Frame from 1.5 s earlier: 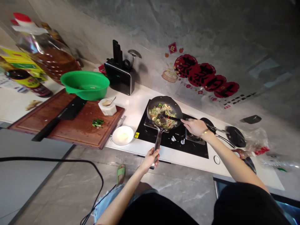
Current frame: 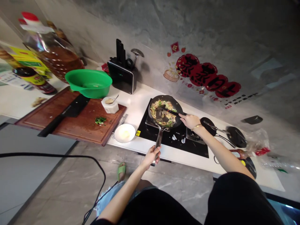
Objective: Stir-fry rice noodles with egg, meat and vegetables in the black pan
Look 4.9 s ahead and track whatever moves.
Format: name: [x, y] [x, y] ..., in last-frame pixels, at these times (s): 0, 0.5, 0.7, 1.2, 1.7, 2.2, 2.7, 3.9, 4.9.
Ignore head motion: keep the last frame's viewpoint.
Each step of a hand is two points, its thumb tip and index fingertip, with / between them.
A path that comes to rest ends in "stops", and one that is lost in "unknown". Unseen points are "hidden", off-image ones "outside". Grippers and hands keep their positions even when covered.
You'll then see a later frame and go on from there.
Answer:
black spatula: [171, 111] [186, 124] [178, 114] [177, 124] [126, 118] hidden hidden [175, 126] [179, 136]
yellow seasoning packet: [24, 57] [24, 57] [24, 57] [24, 57] [24, 57] [18, 56] outside [153, 93] [164, 101]
left hand: [161, 147]/[161, 147] [161, 147]/[161, 148] [161, 147]/[161, 148] [161, 146]/[158, 147] [27, 94]/[40, 93] outside outside [148, 96]/[145, 94] [165, 102]/[159, 99]
right hand: [182, 119]/[180, 115] [199, 127]/[196, 125] [185, 120]/[183, 118] [182, 134]/[181, 129] [70, 106]/[70, 99] [2, 43]/[6, 43] outside [176, 137]/[178, 133] [180, 148]/[179, 144]

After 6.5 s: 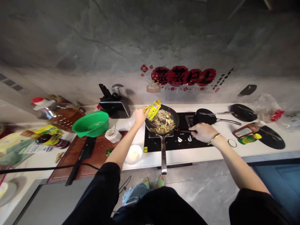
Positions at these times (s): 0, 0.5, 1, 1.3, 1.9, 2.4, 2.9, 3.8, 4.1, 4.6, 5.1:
black spatula: [182, 131] [180, 134] [172, 121] [184, 130] [169, 129] [164, 123] [167, 128] [167, 115] [172, 121] [170, 118] [174, 116]
yellow seasoning packet: [153, 109] [152, 108] [140, 114] [125, 128] [125, 139] stops
left hand: [150, 109]/[147, 110] [148, 105]/[146, 108] [134, 120]/[135, 120] [123, 134]/[123, 132] [123, 145]/[123, 145] [125, 145]/[123, 147] [164, 151]/[168, 157] stops
right hand: [193, 132]/[188, 131] [189, 136]/[184, 134] [179, 126]/[177, 123] [190, 131]/[186, 129] [177, 135]/[175, 131] [171, 133]/[171, 128] [177, 132]/[173, 129] [174, 120]/[173, 118] [177, 124]/[175, 122] [176, 122]/[175, 119] [181, 119]/[180, 117]

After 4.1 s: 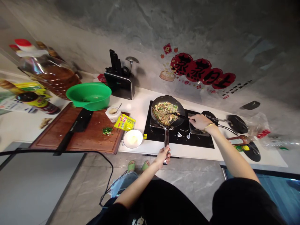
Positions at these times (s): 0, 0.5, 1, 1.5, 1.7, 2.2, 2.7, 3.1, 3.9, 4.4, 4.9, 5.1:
black spatula: [181, 116] [178, 112] [183, 112] [185, 119] [177, 119] [190, 121] [173, 114] [173, 121] hidden hidden [171, 117] [171, 117]
white salt bag: [19, 106] [19, 106] [19, 106] [19, 106] [19, 106] [19, 106] [19, 106] [19, 106] [10, 104] outside [76, 116] [123, 123]
right hand: [189, 121]/[186, 118] [186, 118]/[185, 115] [192, 117]/[190, 114] [194, 123]/[191, 122] [189, 124]/[185, 120] [201, 122]/[197, 121] [182, 122]/[181, 119] [169, 129]/[170, 124] [25, 122]/[27, 117] outside [73, 114]/[80, 110] [128, 116]/[130, 116]

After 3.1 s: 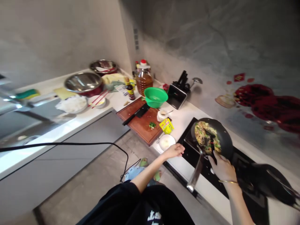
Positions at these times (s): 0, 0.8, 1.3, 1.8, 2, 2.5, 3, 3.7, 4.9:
black spatula: [212, 149] hidden hidden [210, 144] [210, 144] [209, 148] [213, 151] [211, 160] [210, 156]
white salt bag: [123, 91] [120, 87] [105, 82] [149, 106] [174, 126] [196, 128] [222, 124] [212, 125] [206, 122]
left hand: [185, 149]/[183, 150] [121, 89]/[119, 89] [101, 82]/[103, 84] [146, 108]/[146, 106] [171, 126]/[169, 122] [191, 131]/[187, 130] [217, 124]/[207, 118] [211, 123]/[204, 119] [204, 122]/[197, 119]
right hand: [209, 156]/[210, 150] [122, 99]/[123, 97] [114, 88]/[119, 88] [154, 107]/[157, 106] [186, 124]/[186, 125] [216, 160]/[226, 157] [221, 169]/[223, 167] [223, 181]/[222, 177] [224, 180]/[223, 176]

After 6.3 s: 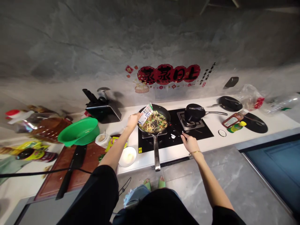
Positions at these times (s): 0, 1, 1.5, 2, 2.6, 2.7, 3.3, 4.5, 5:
black spatula: [175, 129] [157, 127] [167, 115] [153, 115] [161, 123] [162, 123] [168, 125] [163, 131] [161, 120]
white salt bag: [146, 113] [131, 113] [131, 119] [128, 122] [121, 123] [119, 115] [140, 112] [137, 111] [129, 126]
left hand: [141, 115]/[139, 116] [125, 118]/[126, 121] [124, 126]/[126, 130] [122, 129]/[124, 134] [115, 129]/[117, 134] [114, 124]/[116, 128] [135, 116]/[133, 120] [131, 115]/[131, 118] [125, 132]/[125, 130]
right hand: [182, 136]/[181, 134] [169, 128]/[166, 127] [176, 117]/[174, 116] [162, 118]/[161, 116] [170, 125]/[169, 123] [170, 126]/[169, 124] [176, 132]/[174, 128] [170, 134]/[169, 131] [168, 123]/[168, 121]

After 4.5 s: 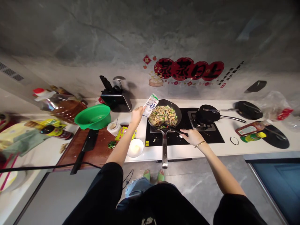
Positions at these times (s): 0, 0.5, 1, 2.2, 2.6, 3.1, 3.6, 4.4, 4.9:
black spatula: [174, 129] [173, 117] [169, 113] [164, 120] [167, 117] [171, 112] [182, 117] [169, 121] [185, 114]
white salt bag: [150, 105] [141, 119] [117, 132] [99, 128] stops
left hand: [145, 108]/[144, 111] [137, 124]/[137, 122] [117, 136]/[115, 132] [148, 149]/[148, 152] [166, 146]/[170, 152] stops
right hand: [182, 134]/[180, 130] [182, 122]/[181, 120] [176, 119]/[176, 116] [172, 126]/[173, 122] [177, 120]/[176, 118] [179, 118]/[177, 114] [192, 116]/[190, 114] [180, 122]/[177, 120] [195, 114]/[192, 112]

